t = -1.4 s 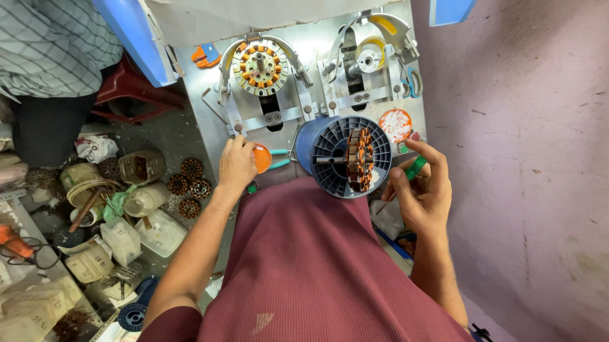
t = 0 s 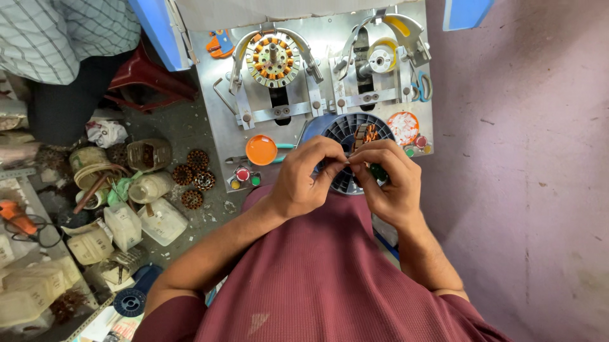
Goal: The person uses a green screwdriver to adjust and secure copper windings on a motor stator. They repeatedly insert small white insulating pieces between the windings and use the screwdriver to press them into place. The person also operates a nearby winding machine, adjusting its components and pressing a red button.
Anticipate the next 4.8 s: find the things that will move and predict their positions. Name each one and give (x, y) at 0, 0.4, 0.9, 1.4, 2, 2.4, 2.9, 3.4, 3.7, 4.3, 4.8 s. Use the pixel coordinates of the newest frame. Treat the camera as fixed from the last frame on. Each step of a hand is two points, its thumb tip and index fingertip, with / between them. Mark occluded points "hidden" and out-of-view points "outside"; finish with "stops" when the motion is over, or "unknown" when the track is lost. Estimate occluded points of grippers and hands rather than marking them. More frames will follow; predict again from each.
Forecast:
green screwdriver: (378, 173) (396, 178) (417, 184) (409, 186) (408, 183) (398, 179) (397, 175) (422, 161) (416, 159) (414, 155) (437, 167)
copper-wound motor stator with shaft: (364, 139) (364, 139) (378, 147) (375, 155) (373, 154) (372, 153) (372, 154) (371, 156) (372, 159) (372, 158) (373, 152)
small white insulating piece: (347, 162) (317, 174) (392, 161) (388, 162) (388, 160) (381, 158) (378, 159) (386, 165) (384, 169) hidden hidden
left hand: (340, 162)/(339, 157) (314, 172)/(313, 166) (363, 159)/(377, 136) (375, 165)/(381, 147) (374, 165)/(379, 146) (372, 163)/(381, 144) (374, 159)/(383, 145) (372, 170)/(384, 146) (370, 178)/(385, 148) (370, 172)/(385, 140) (384, 191)/(385, 134)
right hand: (353, 164)/(356, 158) (330, 170)/(328, 164) (393, 165)/(403, 162) (391, 164)/(398, 166) (390, 162)/(396, 163) (386, 161)/(386, 162) (385, 161)/(382, 161) (390, 167)/(395, 161) (386, 166)/(393, 160) (388, 162)/(399, 150) (426, 164)/(473, 162)

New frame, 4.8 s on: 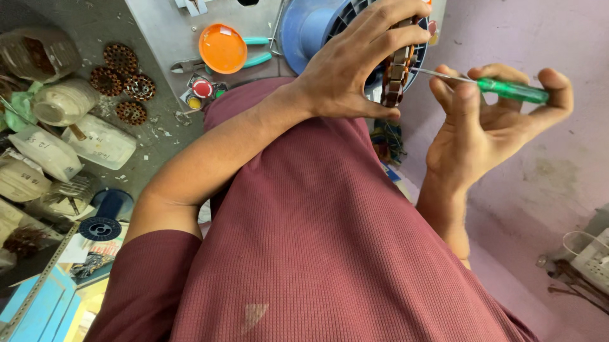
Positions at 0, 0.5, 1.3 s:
green screwdriver: (487, 85) (438, 136) (503, 75)
left hand: (402, 119)/(427, 34) (397, 84)/(419, 51) (396, 84)/(418, 60)
right hand: (475, 81)/(544, 77) (427, 111)/(476, 154) (460, 68)/(577, 63)

